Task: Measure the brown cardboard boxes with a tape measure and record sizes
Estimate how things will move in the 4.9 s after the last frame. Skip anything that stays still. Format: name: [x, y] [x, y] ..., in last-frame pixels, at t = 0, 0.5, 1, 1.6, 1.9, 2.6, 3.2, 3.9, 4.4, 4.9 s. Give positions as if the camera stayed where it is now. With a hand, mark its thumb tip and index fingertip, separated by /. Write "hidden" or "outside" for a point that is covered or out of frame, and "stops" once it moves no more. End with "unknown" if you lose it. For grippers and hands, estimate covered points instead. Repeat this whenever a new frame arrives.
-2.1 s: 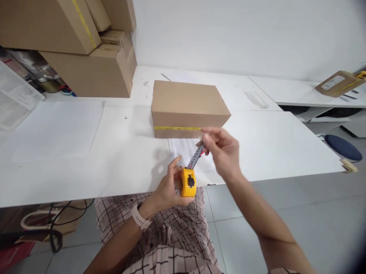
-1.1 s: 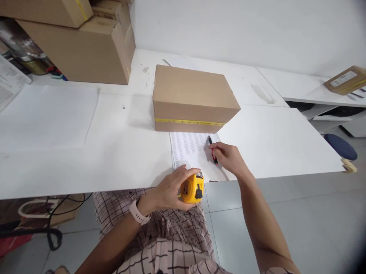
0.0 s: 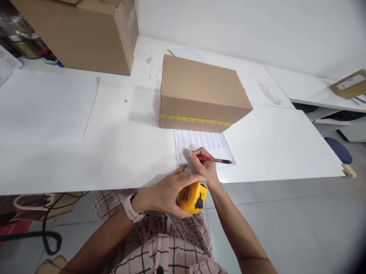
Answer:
right hand: [189, 154]/[191, 158] [192, 156]/[199, 162] stops

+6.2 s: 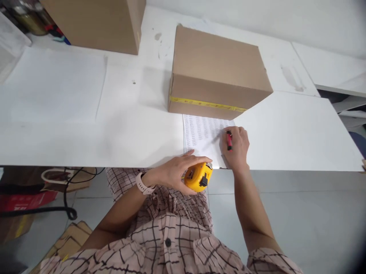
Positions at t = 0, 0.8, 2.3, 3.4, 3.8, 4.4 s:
yellow tape measure: [198, 177] [217, 121] [149, 31] [251, 159] [222, 149] [161, 77]
red and black pen: [229, 140] [220, 142] stops
brown cardboard box with yellow tape stripe: [217, 73] [217, 73] [217, 73] [217, 73] [217, 73] [224, 77]
left hand: [197, 196]/[214, 164] [225, 134]/[228, 90] [150, 4]/[152, 18] [276, 159]/[250, 146] [264, 154]/[244, 138] [169, 70]/[166, 65]
right hand: [227, 137]/[223, 132] [247, 104]/[235, 124] [259, 59]/[259, 71] unknown

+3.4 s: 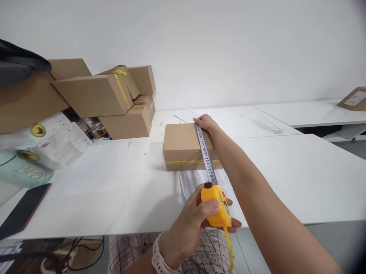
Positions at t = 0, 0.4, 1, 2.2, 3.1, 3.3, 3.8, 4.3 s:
yellow tape measure: [216, 205] [207, 200] [158, 155] [203, 205] [198, 215] [195, 216] stops
brown cardboard box with yellow tape stripe: [190, 147] [190, 147] [199, 146] [195, 130] [194, 132] [195, 138] [195, 147] [193, 146]
left hand: [220, 202]/[221, 194] [212, 199]/[213, 188] [160, 153]/[161, 147] [211, 213]/[205, 194] [208, 238]/[200, 198] [203, 236]/[197, 201] [200, 233]/[195, 203] [200, 235]/[195, 202]

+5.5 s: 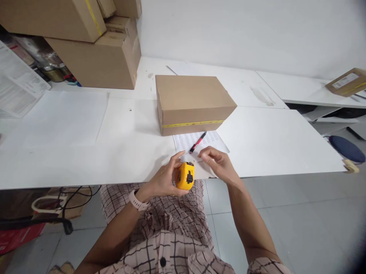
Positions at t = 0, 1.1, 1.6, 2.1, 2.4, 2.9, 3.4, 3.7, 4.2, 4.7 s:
yellow tape measure: [186, 176] [187, 181] stops
red and black pen: [198, 142] [207, 145] [209, 150] [208, 152] [207, 152] [207, 152] stops
left hand: [189, 193]/[185, 152] [188, 195]/[194, 168] [189, 200]/[196, 171] stops
right hand: [201, 155]/[201, 160] [191, 148]/[190, 148] [190, 150]/[194, 154] stops

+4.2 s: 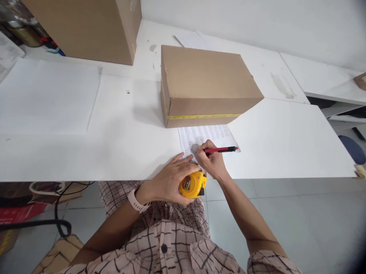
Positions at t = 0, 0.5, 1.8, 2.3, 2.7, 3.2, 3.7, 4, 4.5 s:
yellow tape measure: [193, 184] [193, 185] [193, 183] [190, 176] [190, 178] [176, 124] [131, 56] [137, 59] [143, 61]
red and black pen: [219, 149] [220, 149] [233, 152] [212, 141] [221, 145] stops
left hand: [195, 203]/[205, 170] [194, 202]/[204, 172] [194, 201]/[202, 171] [193, 200]/[198, 162] [192, 197]/[197, 161] [179, 134]/[183, 117] [131, 24]/[142, 48] [139, 30]/[147, 52] [145, 35]/[152, 58]
right hand: [198, 149]/[203, 154] [199, 148]/[204, 153] [217, 140]/[219, 144] [212, 149]/[204, 144] [201, 165]/[199, 164] [281, 67]/[265, 92] [251, 66]/[250, 74] [241, 68]/[239, 79] [239, 71]/[249, 74]

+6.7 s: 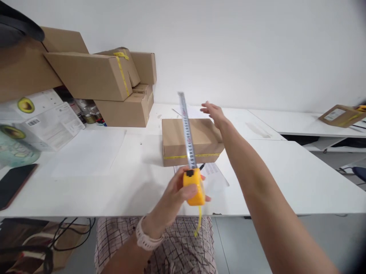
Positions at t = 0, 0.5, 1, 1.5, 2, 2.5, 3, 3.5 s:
yellow tape measure: [194, 186] [159, 151] [164, 137] [191, 178] [196, 185] [201, 186] [202, 187] [207, 186]
brown cardboard box with yellow tape stripe: [192, 142] [195, 137] [191, 126] stops
left hand: [197, 183]/[195, 173] [163, 148]/[162, 145] [170, 134]/[167, 131] [196, 178]/[192, 172] [203, 185]/[196, 176] [208, 186]/[201, 178] [209, 190]/[202, 180] [214, 189]/[206, 179]
right hand: [207, 103]/[203, 108] [214, 117]/[212, 120] [198, 100]/[204, 109] unknown

